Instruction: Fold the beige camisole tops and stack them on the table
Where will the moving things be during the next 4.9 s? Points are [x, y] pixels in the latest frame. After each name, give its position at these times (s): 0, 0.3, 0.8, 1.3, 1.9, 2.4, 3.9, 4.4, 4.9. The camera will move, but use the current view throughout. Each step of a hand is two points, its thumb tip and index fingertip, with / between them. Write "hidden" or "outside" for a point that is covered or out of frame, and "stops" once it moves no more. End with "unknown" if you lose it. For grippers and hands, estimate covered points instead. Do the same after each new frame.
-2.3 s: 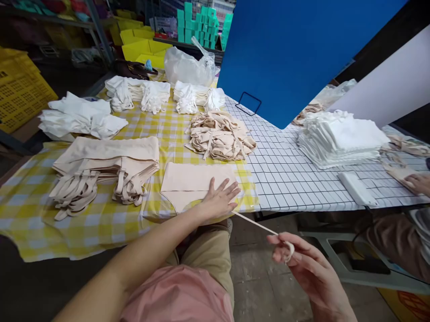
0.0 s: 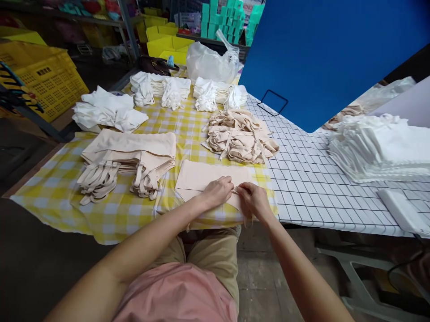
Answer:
beige camisole top: [215, 182] [214, 182] [215, 182] [216, 180] [215, 181] [216, 181] [213, 194] [210, 194] [212, 189]
left hand: [230, 190]/[231, 192] [228, 189]/[232, 190] [228, 188]/[230, 191] [230, 189]/[230, 189] [229, 188]/[229, 190] [229, 188]/[230, 191] [193, 208]/[199, 196] [220, 202]/[222, 205] [213, 204]/[211, 215]
right hand: [240, 188]/[236, 191] [237, 186]/[233, 190] [235, 185]/[230, 188] [233, 185]/[229, 187] [240, 185]/[234, 189] [246, 191]/[244, 197] [221, 230]/[225, 242] [222, 192]/[215, 195] [223, 191]/[220, 197]

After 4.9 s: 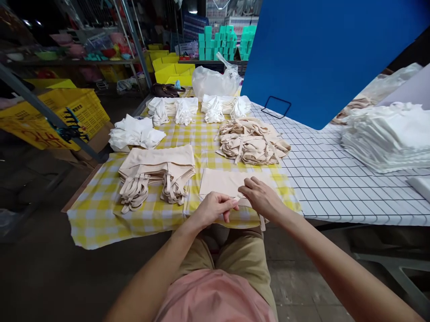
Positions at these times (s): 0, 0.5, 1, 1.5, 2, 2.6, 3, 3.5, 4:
beige camisole top: [235, 190] [237, 186] [239, 187] [238, 184] [238, 186] [237, 188] [238, 190] [242, 189] [250, 160]
left hand: [241, 201]/[239, 213] [225, 193]/[226, 193] [224, 187]/[224, 189] [226, 188]/[224, 189] [225, 187]/[225, 190] [216, 191]/[223, 192] [205, 174]/[203, 172] [207, 173]/[208, 174] [207, 158]/[207, 159]
right hand: [245, 192]/[243, 197] [237, 192]/[233, 190] [231, 186]/[230, 188] [226, 184]/[223, 186] [227, 185]/[224, 187] [233, 210]/[227, 211] [270, 177]/[272, 180] [266, 181]/[271, 184] [290, 175]/[292, 175]

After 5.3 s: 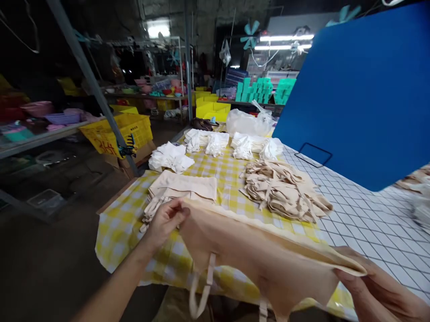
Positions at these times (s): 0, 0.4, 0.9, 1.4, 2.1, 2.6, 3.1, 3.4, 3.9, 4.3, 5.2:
beige camisole top: [255, 255] [173, 184] [168, 153] [161, 173] [187, 186] [182, 186] stops
beige camisole top: hidden hidden hidden hidden hidden hidden [278, 175] [278, 187] [250, 215] [238, 225] [233, 233]
left hand: [188, 210]/[187, 216] [127, 157]/[127, 162] [132, 134]/[134, 139] [127, 146]/[130, 150] [165, 174]/[162, 177] [183, 181]/[181, 172] [242, 223]/[245, 209] [260, 214]/[258, 215] [251, 215]/[248, 219] [236, 231]/[233, 230] [226, 238]/[225, 239]
right hand: [337, 271]/[328, 259] [231, 167]/[238, 178] [218, 138]/[227, 149] [210, 150]/[215, 161] [213, 177]/[213, 183] [275, 185]/[270, 176] [284, 186]/[274, 182] [280, 209]/[272, 213] outside/[241, 320] [269, 218]/[259, 210] [249, 213]/[246, 214]

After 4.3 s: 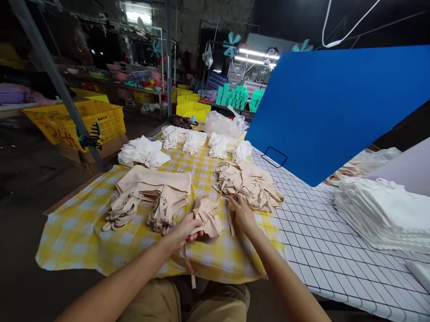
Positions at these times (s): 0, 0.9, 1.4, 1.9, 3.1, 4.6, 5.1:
beige camisole top: [208, 216] [202, 224] [229, 230] [219, 230] [234, 235] [237, 230] [226, 234]
left hand: [206, 222]/[203, 221] [196, 228]/[195, 230] [212, 207]/[212, 202] [206, 223]/[208, 221] [231, 222]/[230, 241] [185, 196]/[174, 200] [200, 207]/[198, 207]
right hand: [236, 209]/[228, 203] [217, 205]/[215, 206] [265, 216]/[267, 214] [220, 225]/[227, 237] [252, 220]/[243, 217] [310, 225]/[309, 225] [259, 223]/[263, 228]

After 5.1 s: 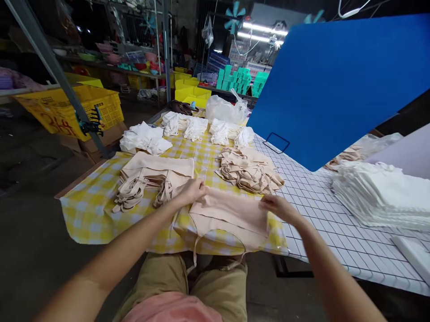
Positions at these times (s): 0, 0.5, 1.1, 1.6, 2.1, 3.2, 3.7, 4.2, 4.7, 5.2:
beige camisole top: [230, 215] [227, 206] [229, 208] [225, 207] stops
left hand: [204, 191]/[202, 191] [212, 195]/[216, 181] [242, 217]/[245, 203] [252, 231]/[255, 215] [258, 243]/[256, 221] [282, 234]/[275, 247] [246, 219]/[247, 218] [238, 211]/[239, 212] stops
right hand: [261, 204]/[264, 209] [247, 199]/[245, 189] [249, 207]/[248, 197] [262, 258]/[259, 254] [275, 284]/[272, 295] [275, 238]/[264, 229] [262, 225]/[259, 226] [255, 219]/[249, 217] [251, 213]/[243, 213] [252, 214]/[244, 214]

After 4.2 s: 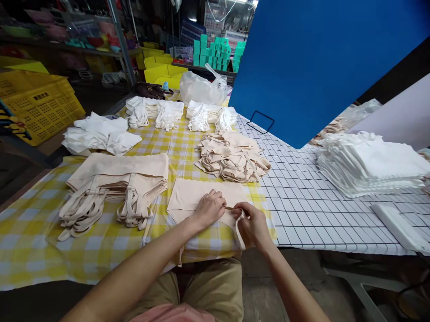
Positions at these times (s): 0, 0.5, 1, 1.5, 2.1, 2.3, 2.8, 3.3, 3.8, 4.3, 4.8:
beige camisole top: [208, 202] [209, 202] [209, 201] [211, 201] [209, 203] [209, 204] [207, 205] [205, 209] [200, 209] [203, 206] [209, 203]
left hand: [222, 206]/[225, 207] [224, 205]/[226, 206] [224, 205]/[226, 207] [224, 205]/[225, 207] [218, 219]/[226, 209] [191, 216]/[201, 203] [186, 236]/[192, 217] [186, 236]/[193, 218] [204, 222]/[205, 238] [203, 222]/[200, 240] [196, 209]/[198, 209]
right hand: [241, 214]/[234, 212] [237, 208]/[228, 209] [238, 208]/[229, 209] [233, 209]/[223, 206] [256, 256]/[254, 245] [232, 277]/[226, 271] [180, 280]/[180, 296] [222, 242]/[220, 249] [205, 223]/[199, 222] [202, 221]/[195, 224] [205, 206]/[208, 206]

